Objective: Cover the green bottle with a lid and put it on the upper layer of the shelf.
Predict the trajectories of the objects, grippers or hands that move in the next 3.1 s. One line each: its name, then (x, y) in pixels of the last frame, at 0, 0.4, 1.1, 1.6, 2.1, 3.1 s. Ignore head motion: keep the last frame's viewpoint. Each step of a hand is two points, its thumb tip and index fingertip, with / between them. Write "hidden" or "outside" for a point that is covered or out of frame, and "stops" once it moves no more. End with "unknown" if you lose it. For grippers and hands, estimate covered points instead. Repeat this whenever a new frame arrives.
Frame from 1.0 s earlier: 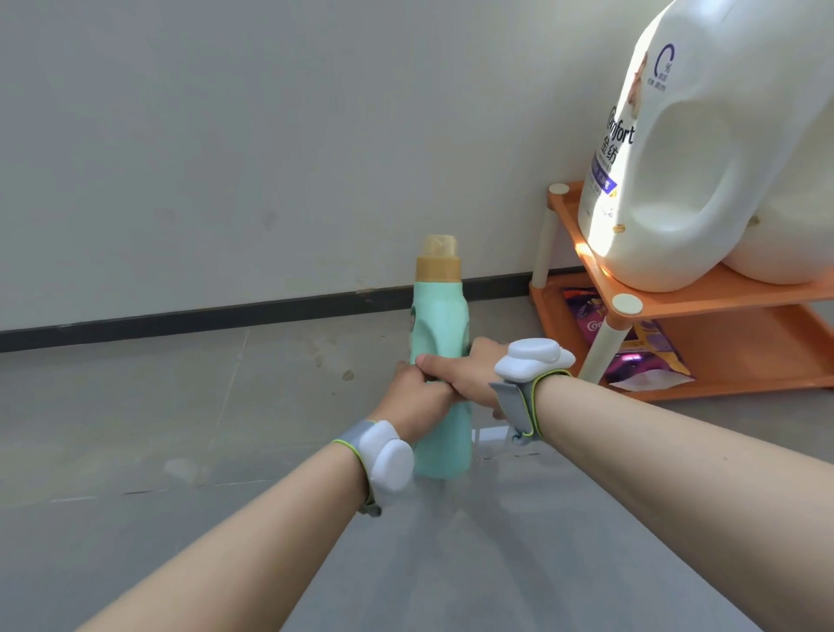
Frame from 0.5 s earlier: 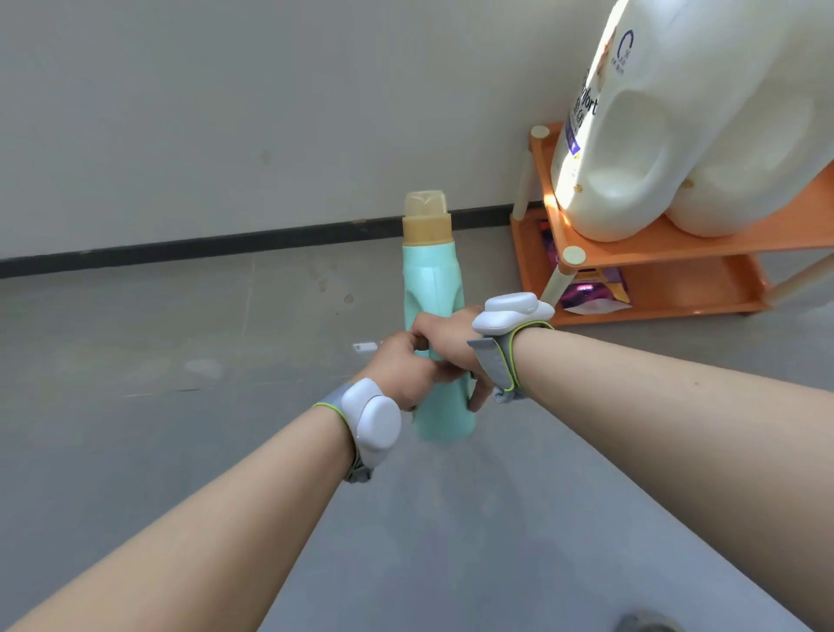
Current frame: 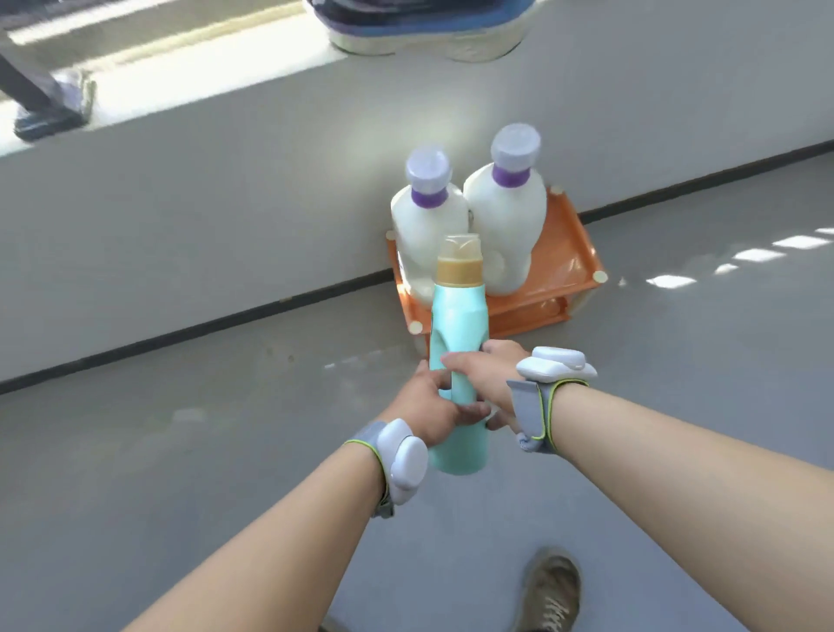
green bottle with tan cap: (459, 352) (650, 250) (618, 138) (585, 163) (583, 163) outside
left hand: (491, 410)/(480, 394) (640, 323)/(648, 306) (651, 144)/(630, 170) (616, 199)/(588, 191) (564, 255)/(539, 264) (673, 42)/(647, 85)
right hand: (438, 356)/(449, 364) (629, 269)/(635, 275) (647, 200)/(612, 183) (610, 110)/(572, 170) (590, 115)/(566, 147) outside/(730, 16)

